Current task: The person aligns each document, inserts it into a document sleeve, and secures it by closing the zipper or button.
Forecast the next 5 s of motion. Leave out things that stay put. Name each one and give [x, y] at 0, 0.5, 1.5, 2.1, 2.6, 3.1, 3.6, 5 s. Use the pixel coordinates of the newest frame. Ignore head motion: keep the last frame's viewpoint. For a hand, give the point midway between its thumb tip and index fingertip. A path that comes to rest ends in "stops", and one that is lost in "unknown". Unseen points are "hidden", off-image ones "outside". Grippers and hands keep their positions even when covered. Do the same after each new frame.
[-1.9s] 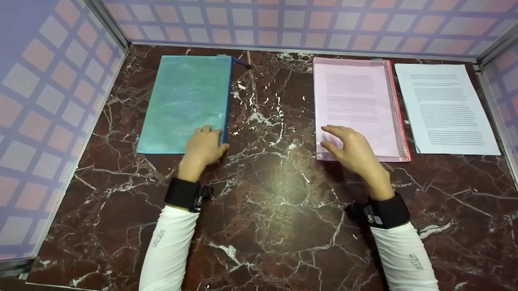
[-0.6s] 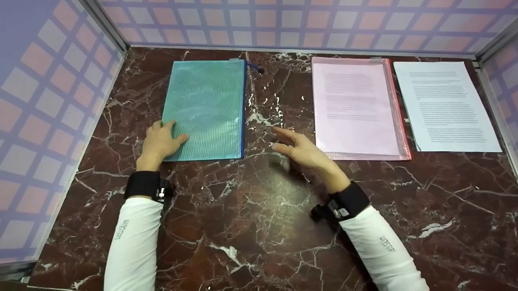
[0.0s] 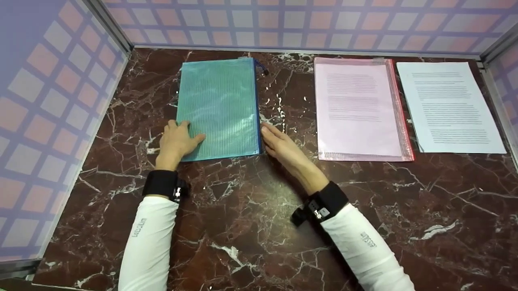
teal mesh zipper document sleeve: [219, 107] [222, 108] [247, 114] [260, 120] [271, 129] [280, 129] [284, 144] [297, 148]
left hand: [193, 125] [196, 125] [229, 146] [236, 145] [245, 129] [245, 118] [230, 105] [232, 117]
right hand: [260, 122] [272, 123] [275, 129] [295, 125] [309, 129] [322, 121] [326, 125] [344, 121]

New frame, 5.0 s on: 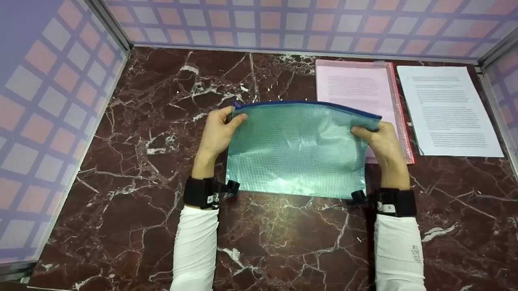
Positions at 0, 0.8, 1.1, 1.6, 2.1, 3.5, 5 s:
left hand: [235, 118] [248, 103] [260, 108] [268, 113] [280, 119] [273, 115] [278, 119]
right hand: [346, 123] [365, 111] [353, 109] [324, 111] [292, 125] [291, 135] [292, 132]

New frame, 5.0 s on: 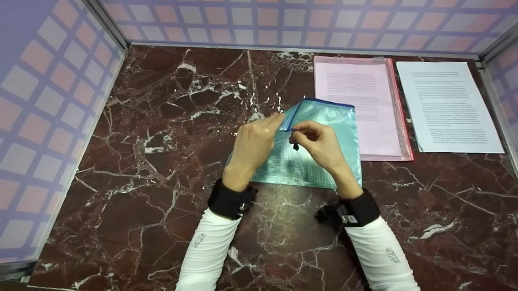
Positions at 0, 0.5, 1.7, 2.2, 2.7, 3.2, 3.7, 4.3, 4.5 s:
teal mesh zipper document sleeve: [299, 148] [301, 149] [300, 151] [299, 151] [289, 151] [286, 150] [282, 149] [277, 146] [277, 147]
left hand: [276, 116] [279, 119] [263, 113] [259, 115] [240, 108] [232, 106] [225, 104] [215, 103] [215, 104]
right hand: [290, 130] [301, 121] [327, 111] [326, 112] [344, 110] [348, 110] [352, 110] [358, 110] [360, 112]

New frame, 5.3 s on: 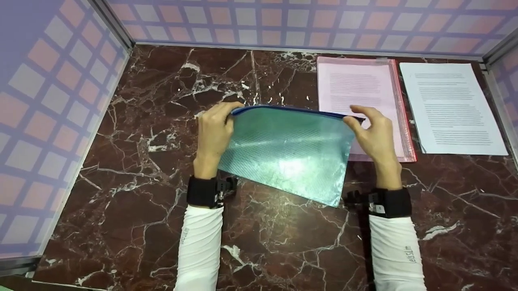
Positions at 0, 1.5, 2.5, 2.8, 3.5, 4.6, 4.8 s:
teal mesh zipper document sleeve: [290, 152] [295, 109] [274, 106] [270, 119] [267, 122] [264, 117] [262, 115]
left hand: [234, 106] [243, 104] [233, 122] [234, 124] [229, 123] [262, 145] [260, 143]
right hand: [344, 110] [339, 108] [313, 123] [309, 128] [308, 133] [295, 152] [294, 150]

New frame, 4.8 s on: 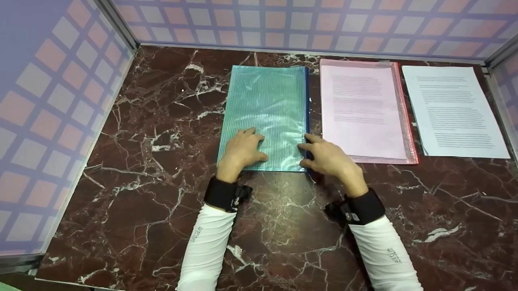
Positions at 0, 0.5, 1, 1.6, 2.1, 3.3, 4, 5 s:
stack of white printed pages: [454, 110] [454, 110] [454, 110] [454, 110] [454, 110] [454, 110] [453, 111] [448, 119]
left hand: [263, 144] [261, 139] [263, 137] [264, 137] [264, 137] [264, 137] [262, 132] [320, 138]

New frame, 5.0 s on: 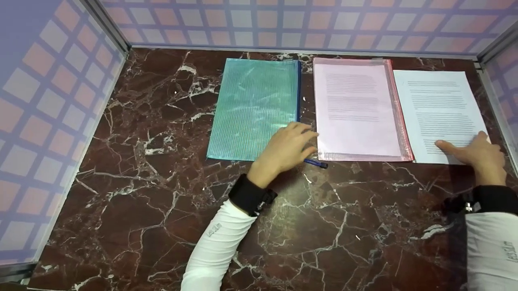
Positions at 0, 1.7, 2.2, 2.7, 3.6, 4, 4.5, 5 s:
stack of white printed pages: [441, 116] hidden hidden [379, 85] [354, 86] [350, 92] [347, 96] [341, 105]
left hand: [314, 138] [364, 140] [363, 114] [354, 111] [316, 114] [309, 119] [305, 122] [301, 116]

